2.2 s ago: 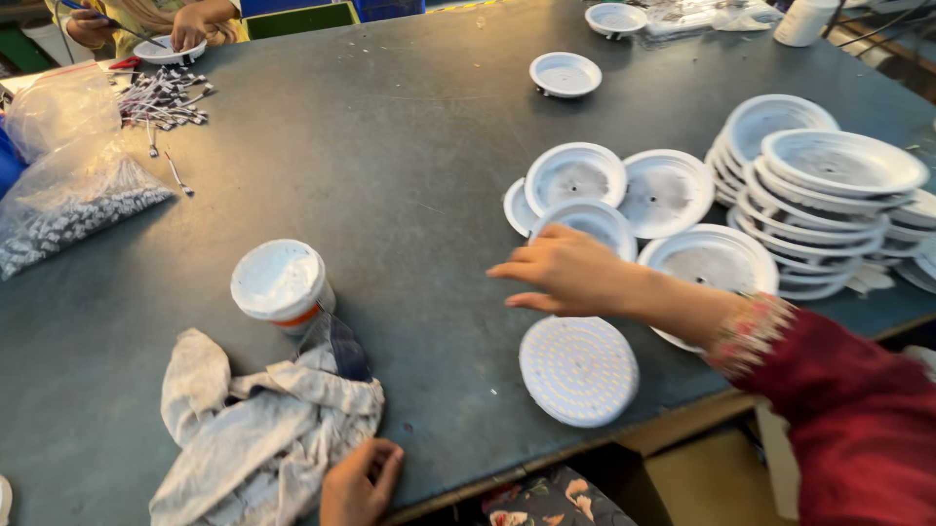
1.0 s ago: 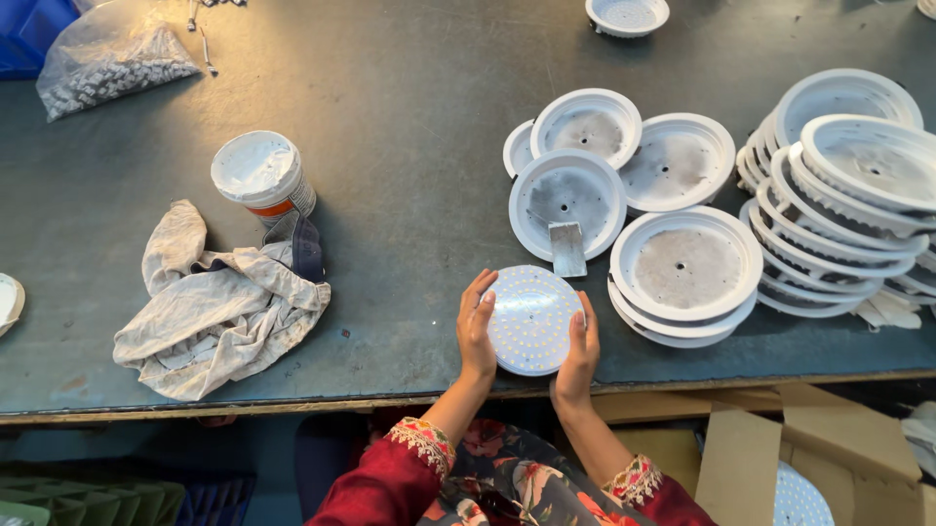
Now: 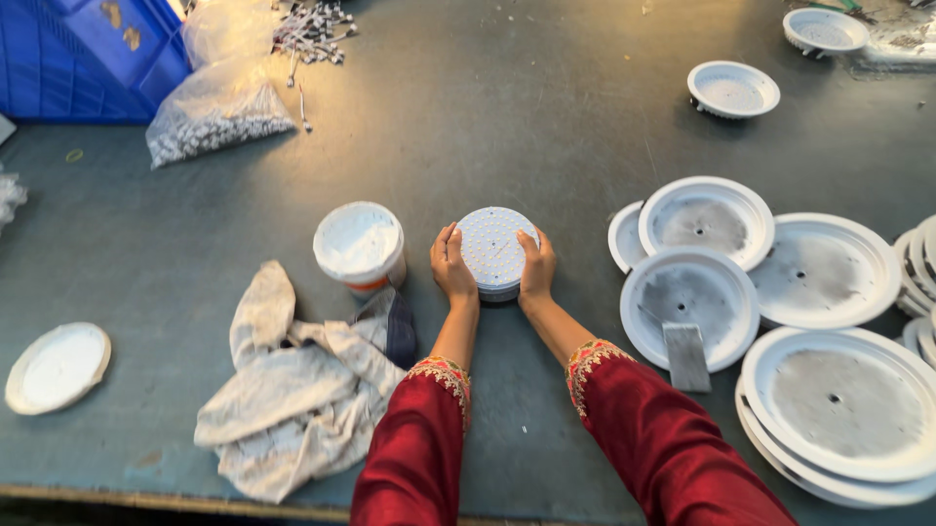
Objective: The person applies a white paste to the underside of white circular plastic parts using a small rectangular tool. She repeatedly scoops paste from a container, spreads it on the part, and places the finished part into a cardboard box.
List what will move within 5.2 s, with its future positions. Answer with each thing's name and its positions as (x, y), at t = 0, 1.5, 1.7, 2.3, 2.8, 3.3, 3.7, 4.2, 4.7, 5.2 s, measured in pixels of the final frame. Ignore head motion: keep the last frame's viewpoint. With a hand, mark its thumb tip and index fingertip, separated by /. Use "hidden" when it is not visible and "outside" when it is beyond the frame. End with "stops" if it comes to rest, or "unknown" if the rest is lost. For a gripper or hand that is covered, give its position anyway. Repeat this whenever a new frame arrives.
stack of round LED boards: (494, 259) (484, 227) stops
round LED board: (494, 245) (487, 214) stops
white round plastic housing: (689, 308) (659, 324) (603, 380) (526, 414) stops
small rectangular metal scraper: (686, 357) (670, 365) (627, 414) (538, 427) (543, 431) (621, 347) (622, 342) (702, 284) (592, 255) (384, 231)
left hand: (453, 231)/(455, 224) (605, 315)/(594, 309) (549, 379)/(545, 373) (455, 448)/(454, 434) (457, 456)/(456, 447) (470, 462)/(471, 450) (447, 419)/(451, 408) (454, 445)/(451, 443) (469, 437)/(476, 437) (405, 432)/(403, 425)
right hand: (523, 233)/(522, 223) (677, 408)/(668, 380) (644, 444)/(629, 424) (560, 460)/(537, 445) (574, 458)/(542, 440) (640, 363)/(627, 341) (652, 353)/(640, 334) (732, 295)/(731, 281) (617, 265)/(612, 250) (384, 234)/(378, 235)

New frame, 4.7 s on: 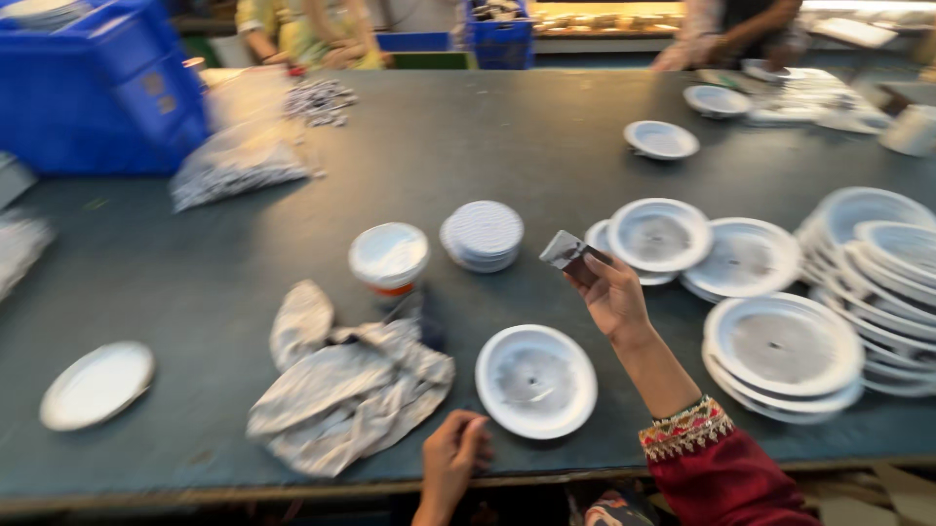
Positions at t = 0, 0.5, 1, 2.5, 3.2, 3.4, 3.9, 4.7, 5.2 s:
white round plastic housing: (535, 381) (535, 381) (535, 381) (535, 381) (535, 381) (535, 381) (535, 381) (533, 412) (543, 403)
small rectangular metal scraper: (570, 256) (395, 248) (374, 254) (426, 227) (440, 262) (417, 240) (422, 214) (547, 386) (532, 372)
left hand: (479, 424)/(485, 426) (425, 417)/(422, 413) (425, 420)/(422, 416) (421, 416)/(422, 416) (422, 416)/(424, 416) (430, 418)/(425, 415) (445, 418)/(438, 411) (484, 385)/(480, 381) (499, 388)/(494, 371)
right hand: (591, 259)/(586, 249) (398, 249)/(392, 251) (367, 251)/(361, 249) (437, 221)/(431, 221) (445, 247)/(445, 251) (423, 226)/(421, 229) (445, 207)/(432, 201) (558, 388)/(547, 378) (551, 384)/(536, 374)

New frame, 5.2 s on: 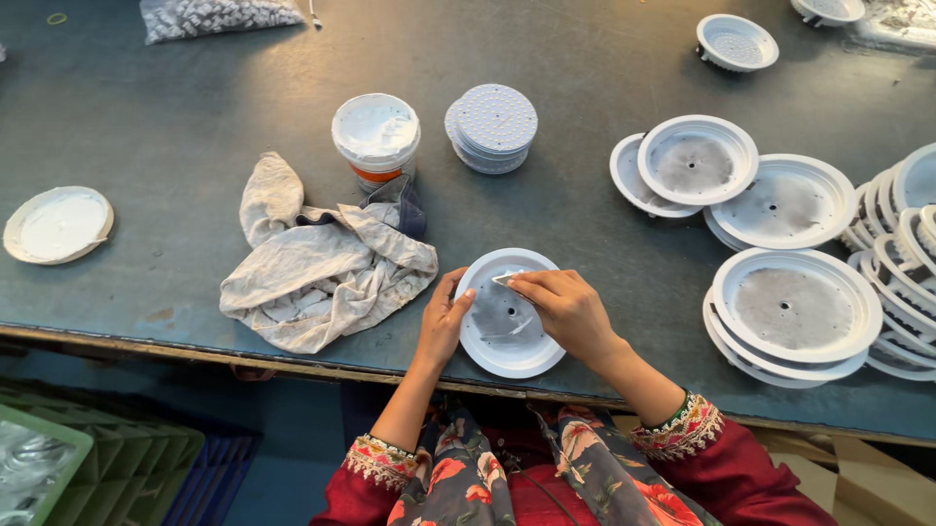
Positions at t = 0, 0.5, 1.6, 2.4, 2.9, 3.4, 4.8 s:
white round plastic housing: (512, 313) (508, 306) (512, 311) (516, 308) (515, 306) (516, 305) (533, 301)
small rectangular metal scraper: (507, 279) (496, 270) (530, 297) (538, 288) (545, 298) (544, 310) (559, 292)
left hand: (472, 289)/(473, 271) (467, 282)/(471, 267) (467, 288)/(472, 274) (479, 328)/(464, 314) (494, 259)/(492, 256) (477, 268)/(486, 260) (486, 261)/(473, 248)
right hand: (524, 295)/(510, 282) (509, 289)/(495, 275) (550, 315)/(532, 303) (559, 302)/(547, 286) (562, 303)/(549, 290) (565, 332)/(546, 318) (574, 301)/(561, 284)

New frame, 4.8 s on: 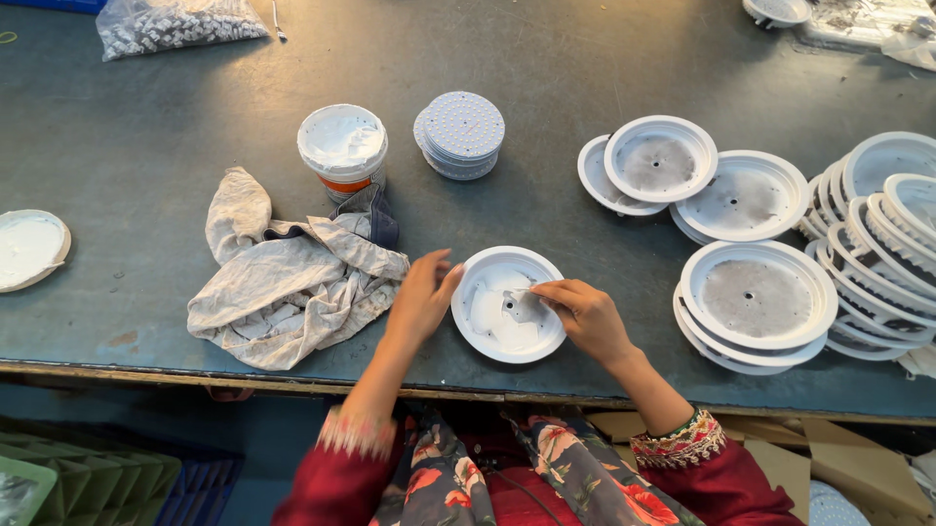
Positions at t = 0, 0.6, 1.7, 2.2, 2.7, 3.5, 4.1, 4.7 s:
round LED board: (464, 124) (464, 124) (464, 124) (464, 124) (464, 124) (464, 124) (476, 207) (489, 300)
white round plastic housing: (509, 304) (516, 318) (510, 318) (509, 317) (508, 306) (532, 313) stops
small rectangular metal scraper: (534, 295) (534, 315) (519, 350) (504, 300) (555, 309) (573, 331) (561, 340) (534, 317)
left hand: (462, 267)/(449, 255) (473, 281)/(480, 274) (468, 283)/(475, 277) (467, 283)/(471, 276) (465, 285)/(466, 278) unknown
right hand: (549, 303)/(536, 286) (536, 340)/(525, 321) (534, 378)/(515, 352) (529, 301)/(508, 301) (571, 327)/(562, 310) (582, 340)/(576, 330) (568, 345)/(562, 335) (570, 341)/(562, 323)

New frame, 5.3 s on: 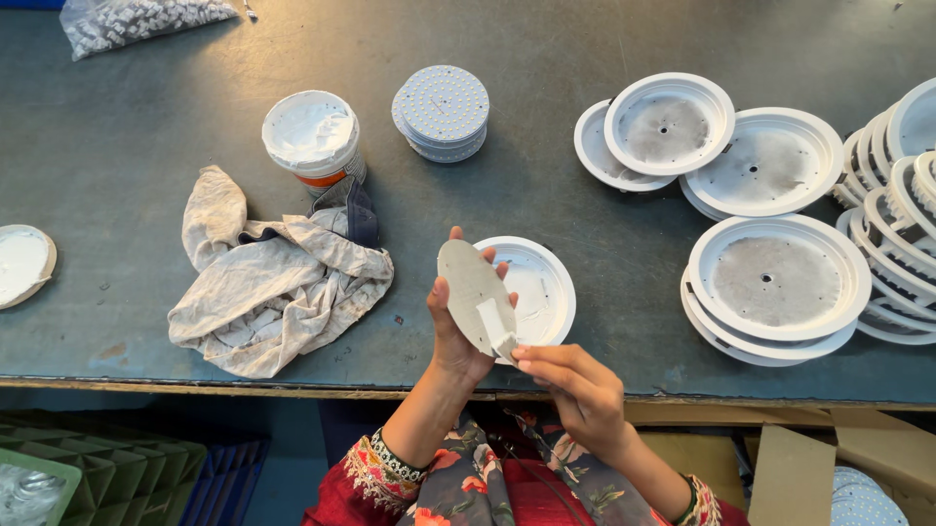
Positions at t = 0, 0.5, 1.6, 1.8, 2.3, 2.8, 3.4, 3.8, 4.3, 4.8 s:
round LED board: (477, 298) (480, 304) (469, 310) (461, 309) (469, 311) (486, 308) (487, 312) (431, 317) (329, 333) (325, 334)
small rectangular metal scraper: (507, 349) (500, 329) (497, 353) (511, 376) (499, 361) (512, 359) (529, 353) (537, 342) (329, 118) (312, 96)
left hand: (438, 282)/(458, 236) (430, 286)/(464, 244) (407, 290)/(459, 247) (396, 287)/(450, 245) (427, 303)/(458, 242) (451, 306)/(464, 242) (437, 296)/(470, 250) (360, 309)/(408, 261) (262, 345)/(305, 274) (255, 341)/(307, 276)
right hand: (542, 371)/(526, 359) (524, 367)/(510, 348) (527, 384)/(510, 373) (541, 392)/(527, 383) (531, 377)/(517, 364) (545, 383)/(534, 370) (563, 376)/(550, 364) (564, 360)/(552, 343) (355, 114)/(321, 119) (340, 112)/(343, 114)

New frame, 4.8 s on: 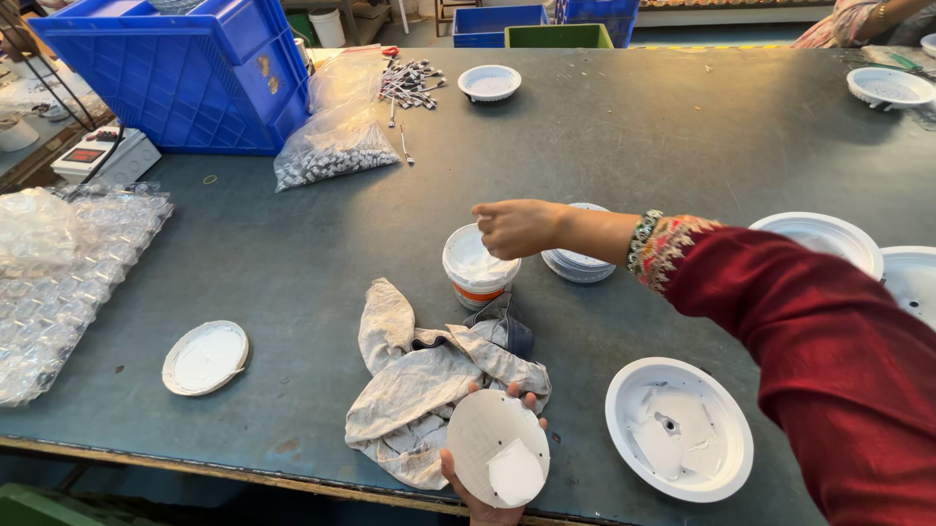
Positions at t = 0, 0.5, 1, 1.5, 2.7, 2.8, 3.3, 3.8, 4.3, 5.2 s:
round LED board: (497, 447) (495, 445) (502, 443) (553, 416) (749, 463) (746, 463) (735, 461) (733, 457) (682, 444) (664, 438)
small rectangular metal scraper: (481, 228) (514, 219) (538, 250) (620, 368) (789, 445) (789, 445) (747, 441) (749, 418) (730, 464) (749, 462)
left hand: (439, 450)/(474, 385) (442, 446)/(471, 385) (447, 446)/(478, 385) (506, 426)/(534, 374) outside/(722, 384) outside/(721, 383) (744, 496)/(702, 376) (701, 449)/(717, 376) (633, 411)/(683, 374) (590, 389)/(685, 377)
right hand: (503, 240)/(505, 242) (525, 224)/(519, 214) (545, 247)/(539, 242) (643, 380)/(631, 359) (796, 450)/(786, 426) (794, 448)/(785, 425) (774, 480)/(777, 460) (786, 455)/(779, 441) (766, 494)/(754, 478) (791, 502)/(771, 484)

